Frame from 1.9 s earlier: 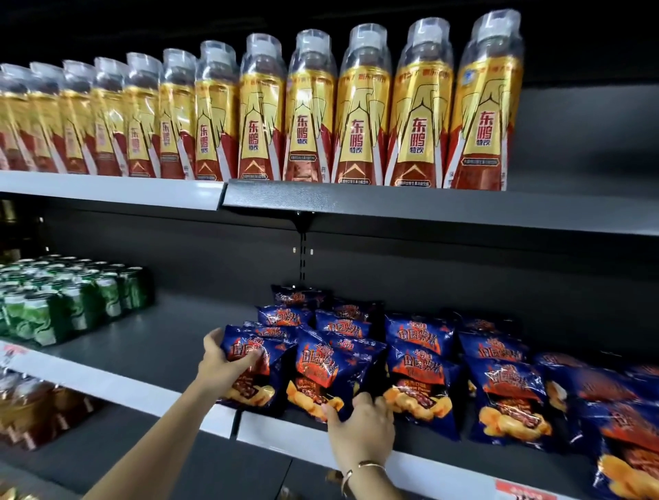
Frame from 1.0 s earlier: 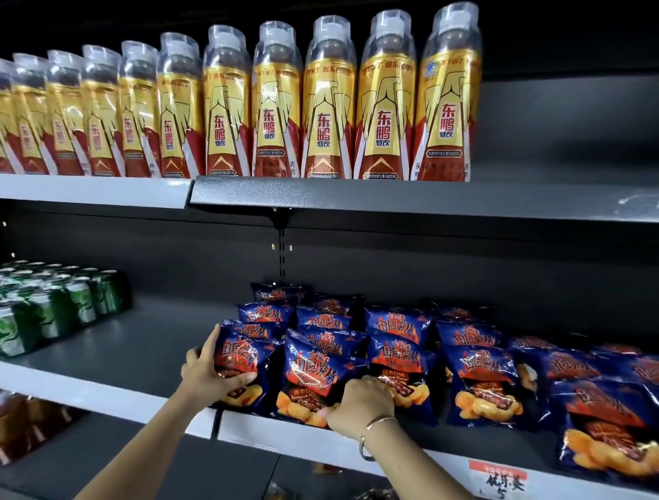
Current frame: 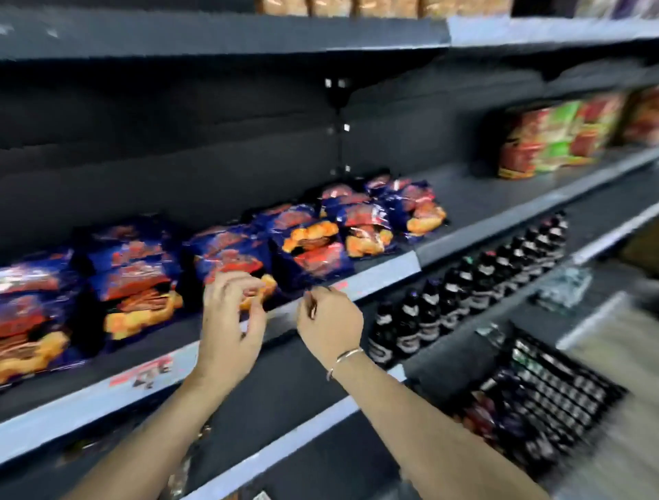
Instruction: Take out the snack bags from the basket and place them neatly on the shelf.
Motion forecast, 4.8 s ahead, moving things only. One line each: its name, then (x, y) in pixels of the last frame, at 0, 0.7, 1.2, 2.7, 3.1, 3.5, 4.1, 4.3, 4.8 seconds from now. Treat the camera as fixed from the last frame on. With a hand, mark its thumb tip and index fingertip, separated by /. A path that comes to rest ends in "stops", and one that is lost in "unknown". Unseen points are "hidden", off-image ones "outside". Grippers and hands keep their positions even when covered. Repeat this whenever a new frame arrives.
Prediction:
blue snack bag: hidden (477, 453) (477, 453) (488, 463) (503, 456) (500, 453) (531, 350) (559, 305) (494, 191)
blue snack bag: hidden (488, 413) (488, 413) (484, 423) (489, 416) (495, 409) (546, 313) (578, 269) (545, 164)
left hand: (255, 294)/(264, 284) (468, 305)/(472, 301) (467, 354)/(471, 351) (469, 465)/(459, 454) (480, 457)/(493, 456) (495, 459)/(489, 453) (499, 348)/(493, 349) (513, 305)/(511, 307) (440, 219)/(437, 219)
right hand: (306, 299)/(310, 313) (567, 314)/(569, 325) (570, 364)/(570, 370) (490, 422)/(495, 415) (500, 416)/(501, 411) (502, 409)/(506, 406) (555, 312)/(562, 309) (584, 263)/(595, 265) (543, 158)/(551, 151)

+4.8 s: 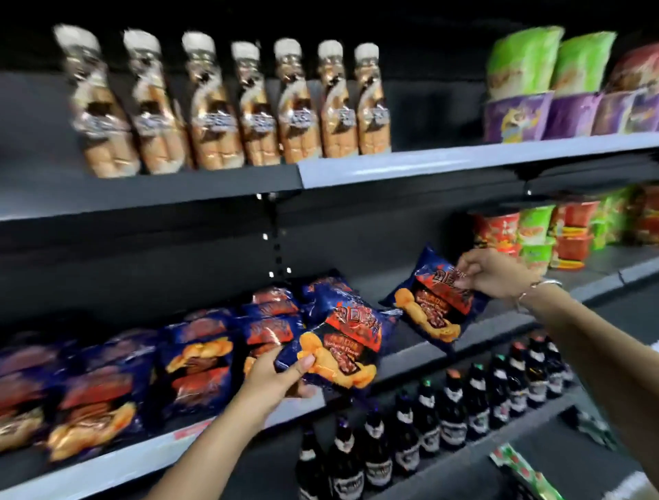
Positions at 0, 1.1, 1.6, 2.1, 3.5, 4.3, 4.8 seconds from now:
blue snack bag: (342, 342) outside outside outside outside hidden hidden
blue snack bag: (438, 301) outside outside outside outside hidden hidden
left hand: (312, 359)/(311, 357) outside outside outside outside (348, 471)/(361, 452) outside
right hand: (455, 286)/(461, 280) outside outside outside (126, 325)/(123, 330) outside outside

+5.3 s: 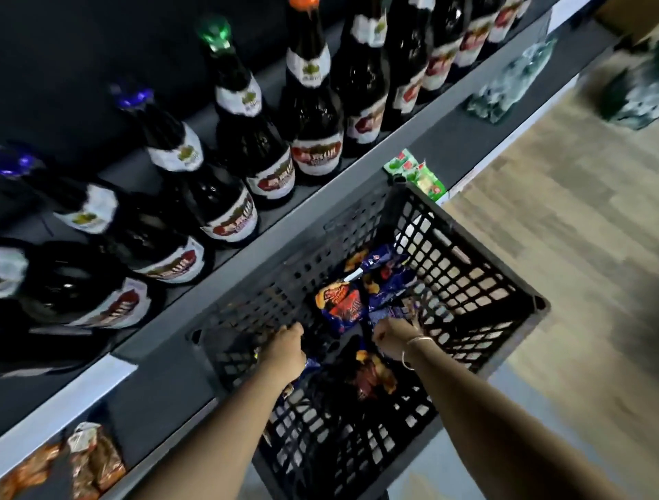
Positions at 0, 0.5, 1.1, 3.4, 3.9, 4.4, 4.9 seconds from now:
blue snack bag: (297, 373) (280, 349) (278, 353) hidden hidden hidden hidden
blue snack bag: (373, 373) (354, 387) (355, 385) hidden hidden hidden hidden
left hand: (298, 350)/(301, 334) (307, 377)/(303, 329) (296, 374)/(304, 321) unknown
right hand: (385, 337)/(385, 334) (360, 381)/(330, 358) (359, 370)/(334, 347) unknown

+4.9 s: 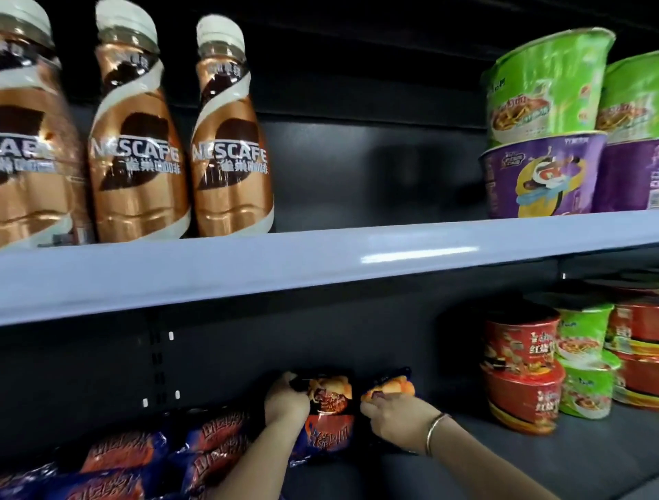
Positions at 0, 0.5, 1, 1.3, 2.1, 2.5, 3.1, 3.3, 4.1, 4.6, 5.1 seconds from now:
blue snack bag: (324, 418) (331, 419) (318, 399) stops
left hand: (301, 390)/(297, 381) (309, 404)/(314, 361) outside outside outside outside outside outside outside outside outside
right hand: (408, 460)/(406, 446) (415, 435)/(398, 431) outside outside outside outside outside outside outside outside outside

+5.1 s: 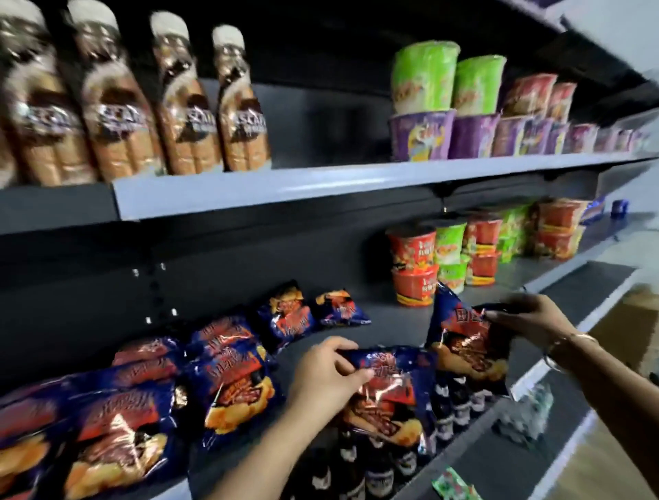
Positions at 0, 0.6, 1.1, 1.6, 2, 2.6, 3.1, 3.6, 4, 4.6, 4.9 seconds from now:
blue snack bag: (389, 397) (300, 321) (298, 335) (280, 327) stops
blue snack bag: (468, 342) (361, 307) (351, 313) (349, 308) stops
blue snack bag: outside outside outside outside outside outside outside outside outside outside (447, 485)
left hand: (376, 370)/(364, 350) (294, 301)/(282, 297) (312, 322)/(290, 300) (407, 391)/(410, 368) outside/(413, 499) outside outside outside outside outside outside/(411, 493)
right hand: (490, 322)/(496, 321) (365, 283)/(364, 280) (359, 289)/(363, 273) (471, 373)/(459, 364) outside outside outside outside outside outside outside

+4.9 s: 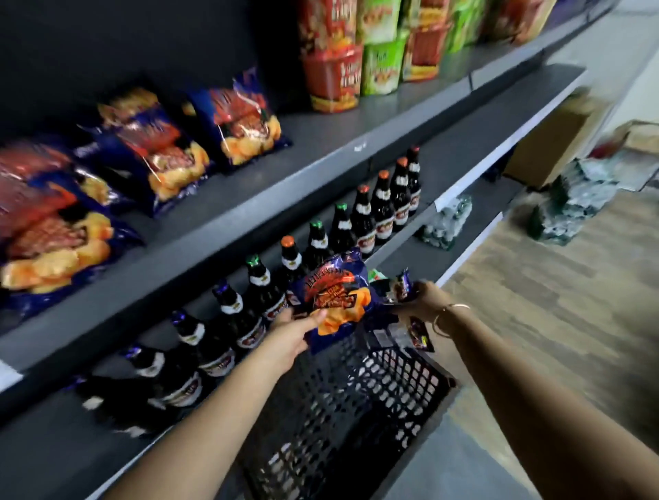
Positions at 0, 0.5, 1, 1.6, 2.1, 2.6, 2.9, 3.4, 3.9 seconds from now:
blue snack bag: (335, 297) (258, 119) (131, 127) (173, 149) (162, 146) (167, 159) (170, 163) (166, 165) (164, 168)
blue snack bag: (396, 314) (426, 38) (290, 52) (305, 62) (264, 126) (253, 122) (251, 114) (252, 120) (233, 114)
left hand: (332, 312)/(318, 304) (254, 151)/(232, 152) (132, 151)/(102, 161) (171, 178)/(134, 179) (139, 207)/(96, 99) (150, 220)/(113, 133) (163, 218)/(123, 139) (196, 189)/(193, 125) (172, 201)/(182, 136)
right hand: (383, 310)/(400, 308) (436, 126)/(445, 114) (335, 127)/(341, 100) (303, 67)/(320, 63) (259, 98)/(285, 78) (236, 52)/(288, 87) (253, 84)/(281, 71) (252, 170)/(240, 101) (242, 170)/(222, 107)

